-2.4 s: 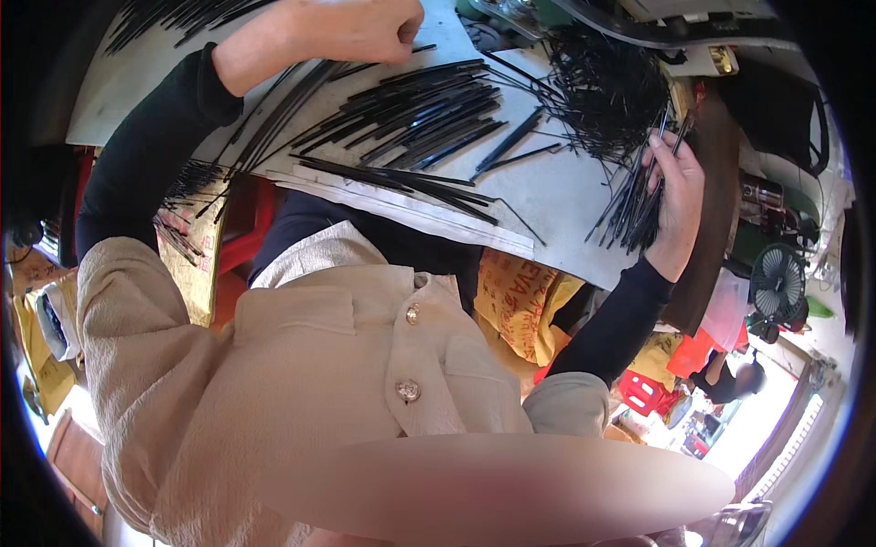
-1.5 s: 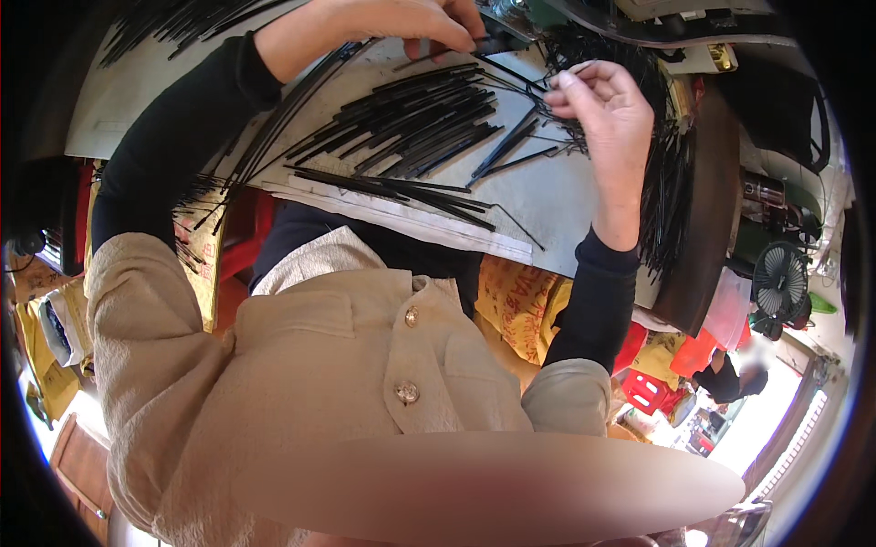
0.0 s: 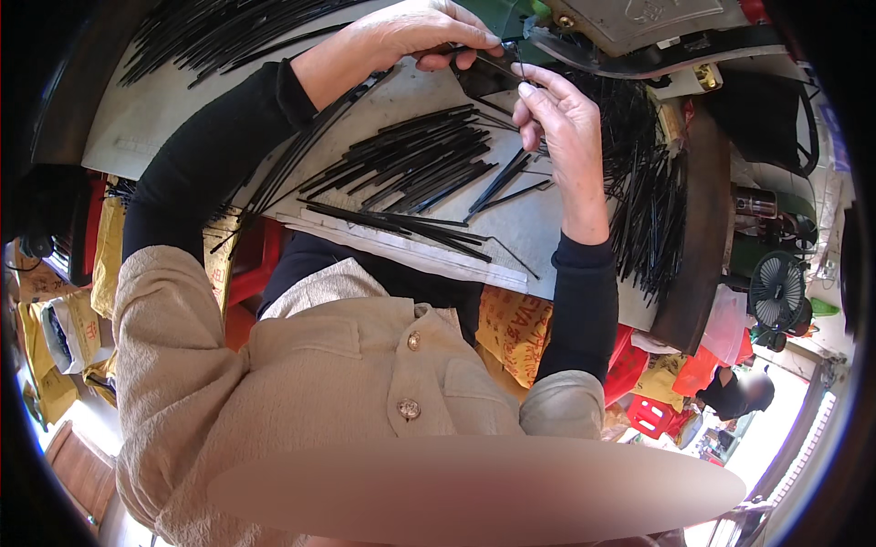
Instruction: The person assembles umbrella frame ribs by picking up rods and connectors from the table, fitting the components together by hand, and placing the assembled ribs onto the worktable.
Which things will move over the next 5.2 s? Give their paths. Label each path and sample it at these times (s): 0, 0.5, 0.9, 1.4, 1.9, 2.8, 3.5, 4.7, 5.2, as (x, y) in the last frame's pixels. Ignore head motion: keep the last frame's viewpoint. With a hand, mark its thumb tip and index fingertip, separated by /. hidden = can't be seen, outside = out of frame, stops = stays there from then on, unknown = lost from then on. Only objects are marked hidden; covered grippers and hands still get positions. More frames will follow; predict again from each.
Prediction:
short black channel rod: (468, 48) (470, 47) (471, 45) (519, 78) (511, 113) (514, 162) (515, 161) (515, 158) (498, 135)
thin hooked wire: (521, 71) (525, 71) (521, 70) (558, 87) (542, 81) (507, 70) (512, 74) (511, 71) (501, 76)
long black channel rod: hidden hidden hidden (315, 36) (324, 36) (419, 64) (420, 68) (414, 72) (420, 62)
left hand: (494, 37)/(481, 61) (500, 37)/(482, 57) (496, 40)/(491, 50) (524, 72)/(520, 84) (368, 10)/(370, 8) (481, 46)/(473, 41) (491, 47)/(485, 33) (492, 49)/(482, 53) (495, 45)/(483, 59)
right hand: (527, 90)/(513, 73) (530, 89)/(518, 74) (527, 90)/(513, 75) (586, 83)/(575, 68) (570, 78)/(553, 69) (504, 83)/(481, 77) (508, 87)/(489, 80) (510, 82)/(488, 75) (496, 90)/(467, 90)

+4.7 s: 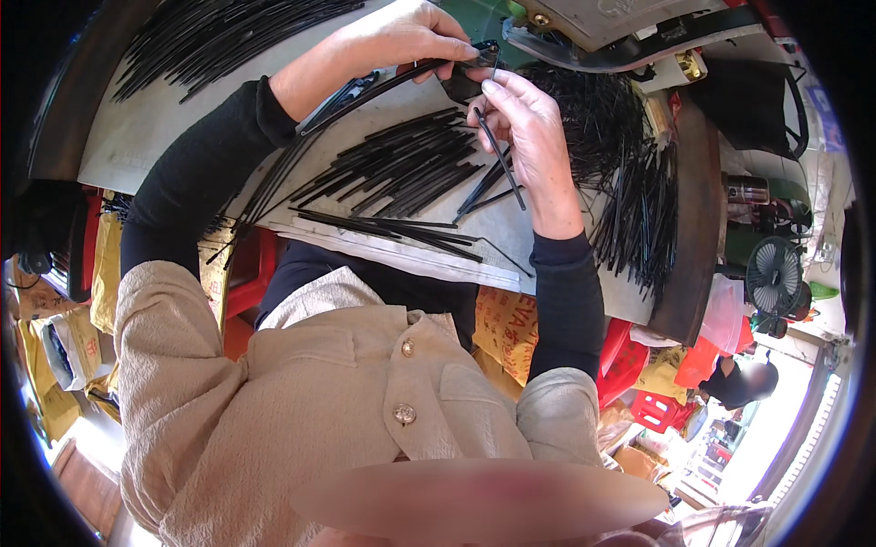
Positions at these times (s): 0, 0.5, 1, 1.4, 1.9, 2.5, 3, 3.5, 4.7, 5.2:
short black channel rod: (501, 159) (483, 138) (493, 119) (501, 86) (512, 46) (510, 46) (508, 46) (516, 55) (512, 161) (479, 185)
long black channel rod: (397, 79) (402, 70) (448, 87) (456, 80) (465, 38) (463, 36) (463, 37) (478, 39) (485, 127) (468, 150)
long thin rib with connector: hidden hidden hidden hidden hidden hidden hidden hidden (292, 132) (355, 101)
left hand: (473, 52)/(464, 57) (475, 49)/(465, 63) (469, 88)/(452, 94) (473, 80)/(451, 90) (470, 26)/(446, 50) (470, 28)/(449, 49) (468, 29)/(446, 50) (474, 29)/(458, 47) (378, 35)/(368, 32) (477, 48)/(469, 60)
right hand: (492, 84)/(471, 78) (477, 93)/(450, 95) (493, 92)/(483, 91) (536, 84)/(519, 77) (560, 72)/(547, 65) (560, 70)/(548, 65) (557, 71)/(544, 64) (565, 75)/(563, 62) (479, 108)/(469, 100) (463, 120)/(460, 106)

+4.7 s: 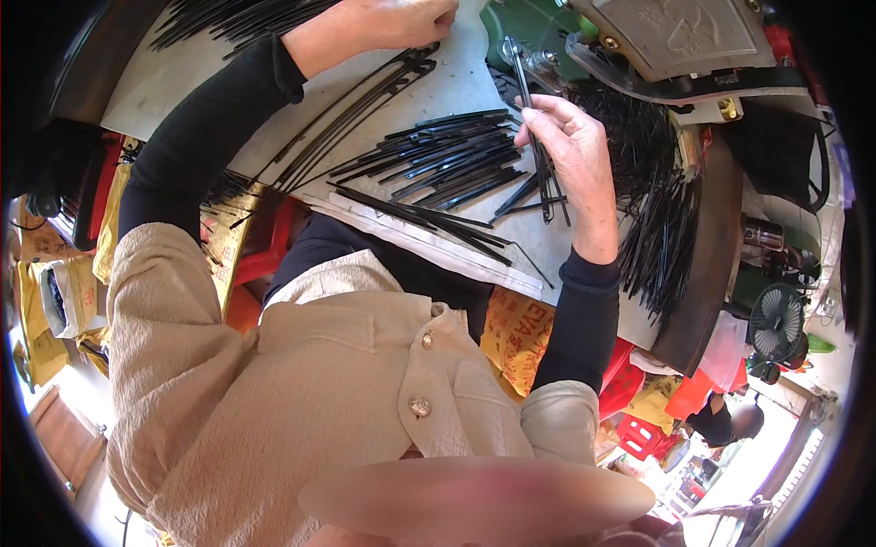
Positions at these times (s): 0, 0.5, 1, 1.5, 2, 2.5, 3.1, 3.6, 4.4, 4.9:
short black channel rod: (553, 171) (518, 190) (521, 189) (522, 179) stops
long black channel rod: (534, 134) (514, 153) (518, 150) (522, 141) stops
long thin rib with connector: (335, 107) (407, 86) (412, 90) (416, 91) (417, 87) (416, 85) (417, 86) (425, 85) stops
left hand: (438, 25)/(428, 20) (536, 56)/(524, 65) (536, 52)/(540, 58) (539, 47)/(544, 52) (538, 44)/(543, 51) (533, 45)/(538, 41) (537, 47)/(541, 43) (543, 52)/(545, 47) (542, 50)/(538, 47) (537, 51)/(537, 45)
right hand: (529, 114)/(519, 105) (513, 123)/(509, 109) (516, 118)/(510, 102) (524, 110)/(519, 96) (524, 109)/(519, 95) unknown

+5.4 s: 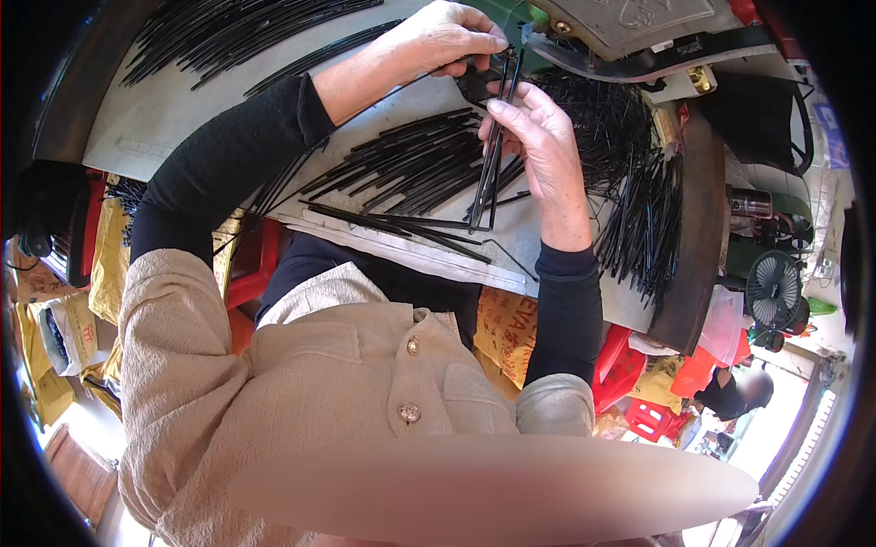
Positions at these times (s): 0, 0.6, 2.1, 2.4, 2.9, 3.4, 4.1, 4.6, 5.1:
short black channel rod: (495, 175) (493, 175) (460, 125) (402, 170) (646, 262) (722, 96) (659, 166) (587, 233) (544, 232)
long black channel rod: (494, 139) (491, 138) (456, 113) (395, 161) (674, 229) (734, 91) (664, 143) (587, 197) (535, 202)
long thin rib with connector: (387, 93) (379, 98) (467, 101) (451, 131) (674, 238) (738, 90) hidden hidden hidden
left hand: (501, 45)/(494, 43) (499, 44)/(484, 52) (501, 52)/(497, 70) (498, 68)/(498, 84) (503, 93)/(496, 111) (503, 104)/(496, 120) (495, 77)/(493, 87) (470, 29)/(457, 48) (361, 62)/(346, 53)
right hand: (496, 100)/(488, 91) (494, 101)/(485, 91) (450, 159)/(450, 136) (411, 188)/(420, 175) (656, 203)/(652, 189) (738, 69)/(728, 64) (703, 60)/(690, 58) (584, 160)/(569, 157) (528, 167)/(518, 152)

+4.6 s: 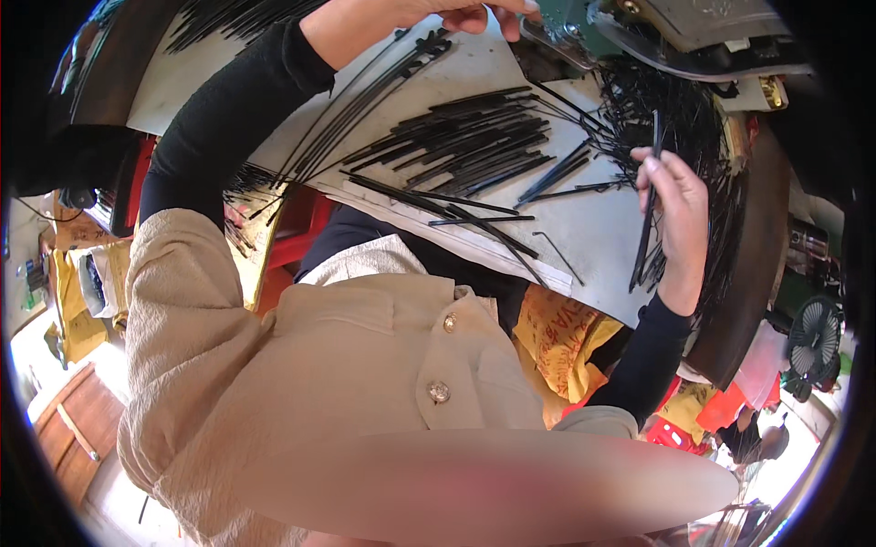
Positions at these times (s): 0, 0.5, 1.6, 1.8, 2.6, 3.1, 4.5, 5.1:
short black channel rod: (645, 239) (600, 231) (568, 205) (557, 196) (549, 176) (561, 170) (570, 158) (567, 158)
long black channel rod: (649, 200) (595, 197) (561, 162) (551, 148) (552, 128) (561, 125) (568, 128) (570, 124)
long thin rib with connector: (335, 103) (324, 114) (374, 75) (411, 70) (432, 57) (443, 52) (494, 113) (499, 106)
left hand: (533, 2)/(519, 22) (413, 30)/(399, 20) (507, 36)/(491, 41) (538, 35)/(535, 40) (556, 27)/(567, 25) (568, 20)/(571, 29) (581, 32)/(556, 54) (571, 30)/(546, 51)
right hand: (651, 159)/(635, 154) (590, 158)/(581, 141) (555, 114)/(543, 97) (544, 100)/(534, 84) (557, 71)/(548, 59) (566, 63)/(556, 54) (578, 46)/(569, 49) (576, 46)/(566, 50)

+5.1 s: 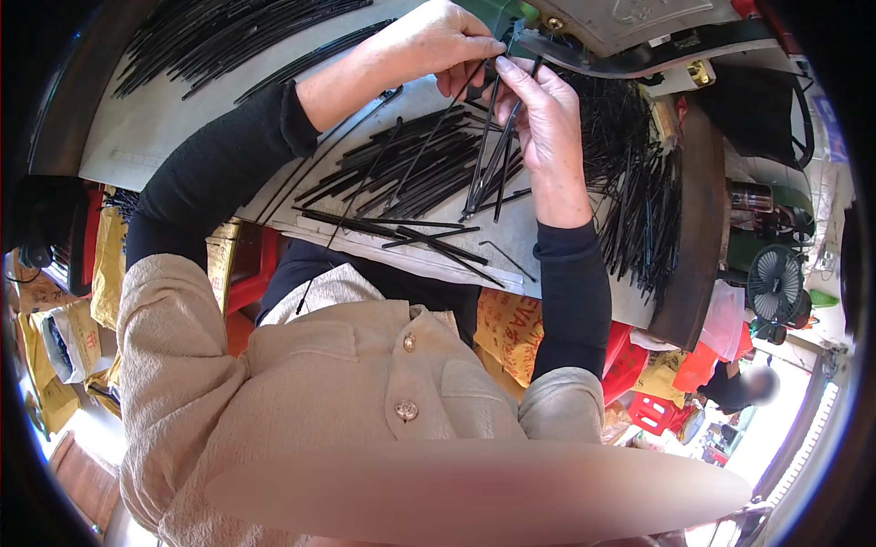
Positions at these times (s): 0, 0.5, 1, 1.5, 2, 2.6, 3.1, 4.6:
short black channel rod: (502, 171) (500, 174) (541, 166) (582, 214) hidden hidden hidden hidden
long black channel rod: (502, 139) (502, 143) (535, 134) (572, 176) hidden hidden hidden hidden
long thin rib with connector: (435, 131) (428, 129) (532, 135) (570, 172) hidden hidden hidden hidden
long thin rib with connector: (345, 212) (345, 212) (345, 212) (310, 171) hidden hidden hidden hidden
short black channel rod: hidden hidden hidden (413, 123) hidden hidden (470, 87) (463, 49)
thin hooked wire: hidden hidden hidden hidden hidden (519, 109) (503, 82) hidden
left hand: (498, 50)/(476, 72) (494, 55)/(476, 73) (486, 68)/(448, 86) (407, 117)/(390, 116) (463, 87)/(452, 83) (466, 105)/(457, 102) (472, 94)/(459, 88) (470, 48)/(460, 55)
right hand: (504, 65)/(495, 69) (504, 67)/(494, 71) (522, 66)/(505, 67) (564, 131)/(542, 130) (603, 164)/(609, 146) (538, 117)/(537, 110) (522, 89)/(524, 82) unknown

